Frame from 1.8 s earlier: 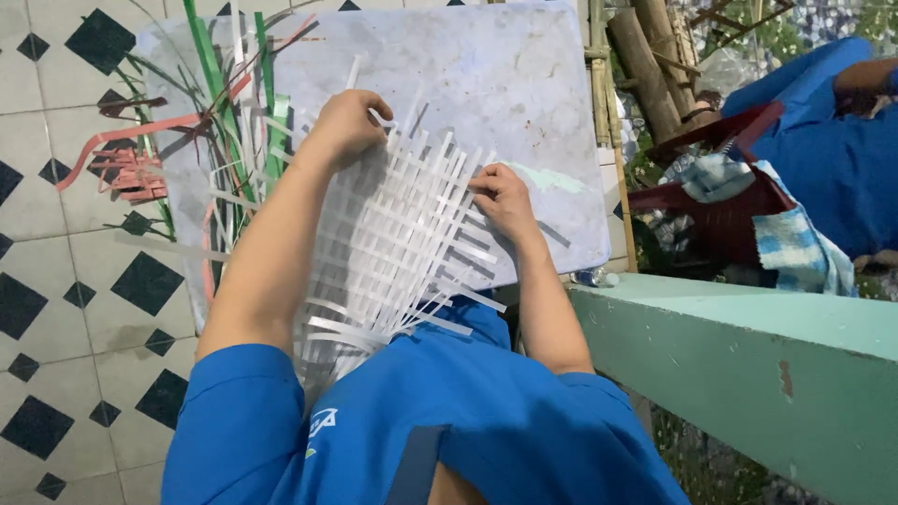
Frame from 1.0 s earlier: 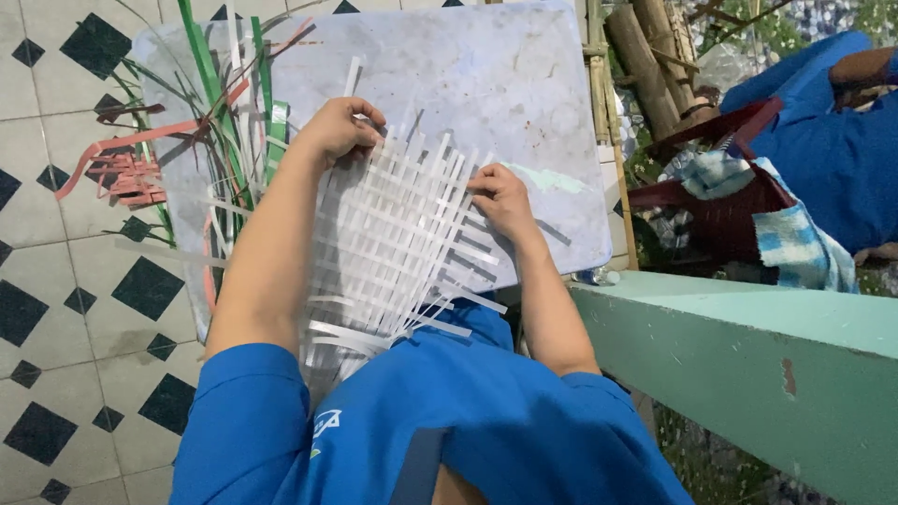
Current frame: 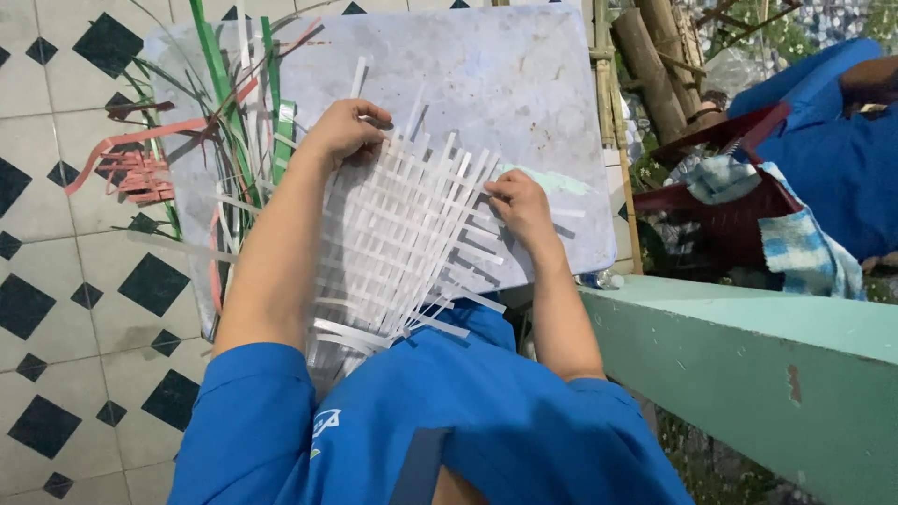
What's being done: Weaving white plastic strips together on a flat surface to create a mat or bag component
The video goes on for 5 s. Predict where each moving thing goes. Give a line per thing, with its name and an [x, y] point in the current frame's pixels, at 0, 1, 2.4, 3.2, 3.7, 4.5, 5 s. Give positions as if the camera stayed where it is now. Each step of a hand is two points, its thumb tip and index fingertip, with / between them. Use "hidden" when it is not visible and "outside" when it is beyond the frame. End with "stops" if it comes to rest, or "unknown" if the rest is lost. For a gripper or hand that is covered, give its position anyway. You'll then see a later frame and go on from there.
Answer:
left hand: [380, 142]/[387, 122] [377, 150]/[388, 137] [379, 147]/[387, 135] [364, 148]/[377, 143] [364, 147]/[377, 139] [377, 188]/[393, 149] [379, 190]/[391, 153]
right hand: [491, 199]/[485, 188] [486, 197]/[476, 180] [425, 188]/[421, 169] [425, 191]/[421, 171] [425, 192]/[422, 170] [461, 215]/[468, 184] [455, 220]/[462, 199]

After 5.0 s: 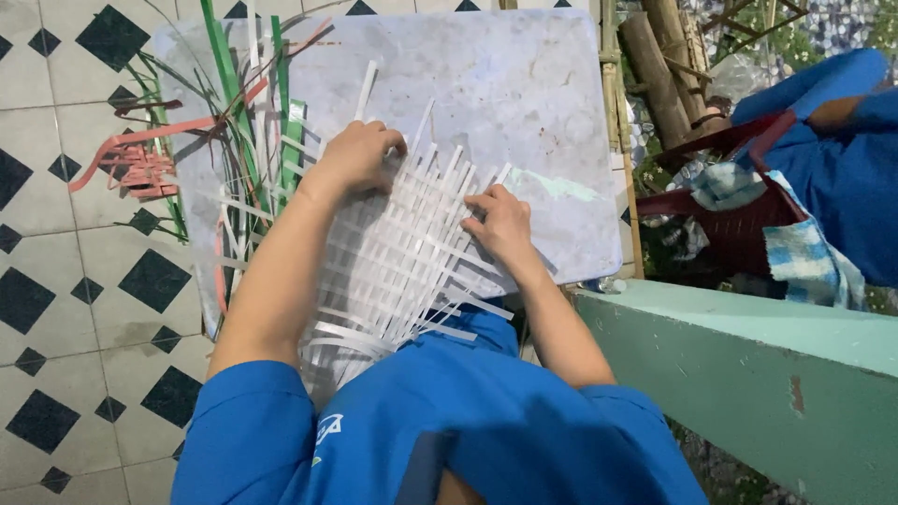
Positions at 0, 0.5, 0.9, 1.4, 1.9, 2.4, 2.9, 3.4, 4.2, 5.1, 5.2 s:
left hand: [385, 192]/[398, 156] [367, 156]/[386, 143] [374, 149]/[382, 151] [374, 158]/[385, 155] [370, 154]/[383, 151] [388, 130]/[366, 98] [367, 129]/[366, 107] [365, 144]/[369, 120] [372, 154]/[382, 92] [367, 149]/[373, 113] [367, 146]/[370, 113]
right hand: [460, 224]/[467, 204] [468, 215]/[465, 198] [477, 211]/[468, 200] stops

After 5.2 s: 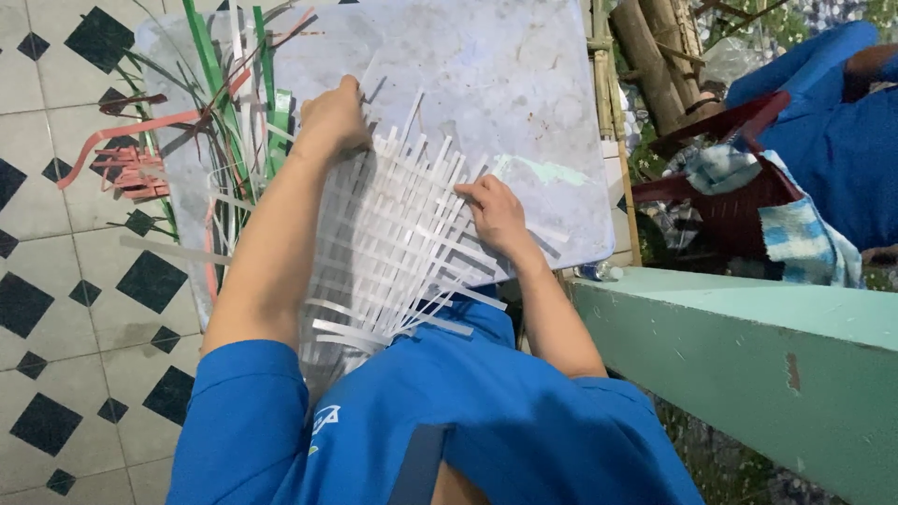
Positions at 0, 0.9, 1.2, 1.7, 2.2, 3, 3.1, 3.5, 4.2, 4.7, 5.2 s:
white woven plastic strip mat: [383, 244] [381, 246] [381, 245] [381, 244] [380, 245] [376, 246] [376, 246] [377, 246] [372, 253] stops
left hand: [353, 136]/[355, 103] [353, 142]/[357, 113] [351, 141]/[355, 112] [360, 133]/[368, 123] [356, 129]/[370, 125] [358, 134]/[374, 115] [363, 125]/[363, 77] [392, 256]/[390, 202] [384, 271]/[398, 203] stops
right hand: [472, 203]/[456, 189] [472, 202]/[456, 190] [471, 203]/[456, 189] [468, 200]/[455, 190] [473, 200]/[456, 190] [464, 200]/[450, 186] [464, 199]/[449, 186] [462, 201]/[445, 184] [380, 144]/[376, 141] [377, 153]/[372, 151] [425, 160]/[421, 151]

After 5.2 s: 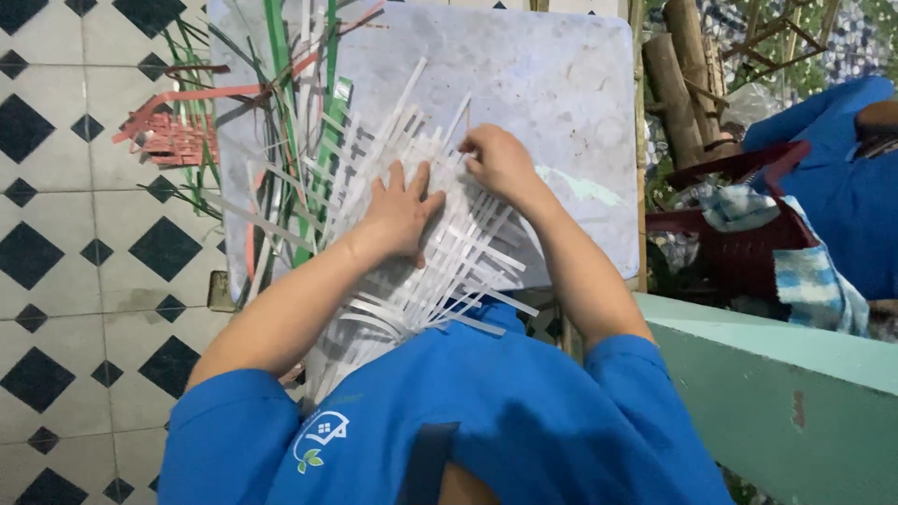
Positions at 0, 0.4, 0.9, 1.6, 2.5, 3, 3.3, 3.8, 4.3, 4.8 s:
left hand: [416, 268]/[439, 196] [418, 266]/[439, 196] [418, 268]/[439, 197] [418, 246]/[419, 182] [417, 247]/[419, 181] [418, 244]/[418, 181] [416, 251]/[421, 174] [414, 248]/[421, 176] [402, 226]/[427, 170] [404, 222]/[427, 170]
right hand: [467, 160]/[464, 151] [485, 195]/[486, 182] [482, 190]/[481, 189] [423, 149]/[416, 142] [420, 138]/[414, 140] [552, 220]/[550, 217] [536, 218]/[533, 205] [528, 212]/[522, 202] [528, 215]/[524, 205] [511, 215]/[506, 204]

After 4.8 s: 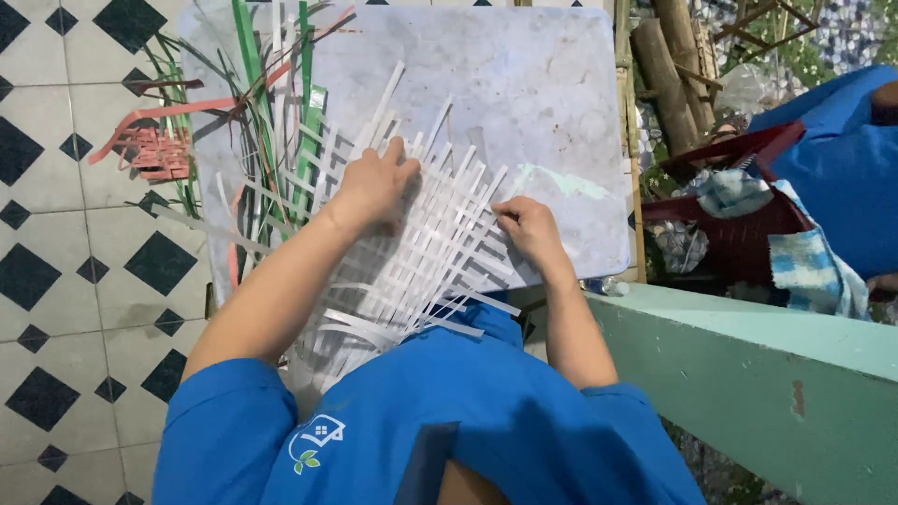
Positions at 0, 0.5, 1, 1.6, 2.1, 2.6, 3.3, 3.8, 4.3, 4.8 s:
left hand: [390, 230]/[410, 176] [386, 217]/[408, 169] [395, 212]/[412, 199] [388, 215]/[411, 205] [385, 223]/[406, 182] [389, 242]/[406, 193] [389, 241]/[406, 191] [391, 233]/[411, 183] [387, 239]/[405, 184] [395, 231]/[404, 167]
right hand: [498, 217]/[493, 207] [484, 211]/[477, 191] [395, 153]/[393, 143] [406, 157]/[393, 151] [421, 158]/[408, 145] [513, 221]/[516, 207] [505, 217]/[506, 210] [506, 218]/[507, 212] stops

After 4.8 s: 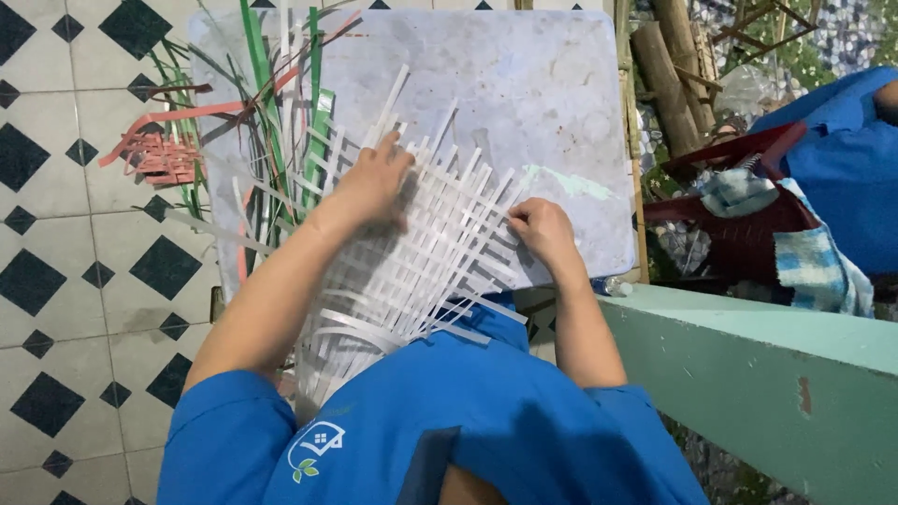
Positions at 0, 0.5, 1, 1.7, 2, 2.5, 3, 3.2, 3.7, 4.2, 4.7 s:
left hand: [400, 231]/[408, 168] [369, 177]/[394, 144] [368, 185]/[394, 148] [366, 184]/[389, 158] [370, 188]/[393, 149] [370, 188]/[391, 156] [371, 187]/[391, 153] [374, 186]/[395, 150] [375, 188]/[387, 147] [376, 190]/[383, 144] [381, 146]/[376, 142]
right hand: [507, 223]/[509, 216] [504, 222]/[507, 217] [504, 221]/[506, 216] [505, 224]/[505, 218] [507, 223]/[508, 215] [507, 221]/[508, 214] [507, 221]/[509, 213] [506, 221]/[509, 213] [508, 226]/[510, 214] [459, 183]/[453, 175] [399, 159]/[400, 145]

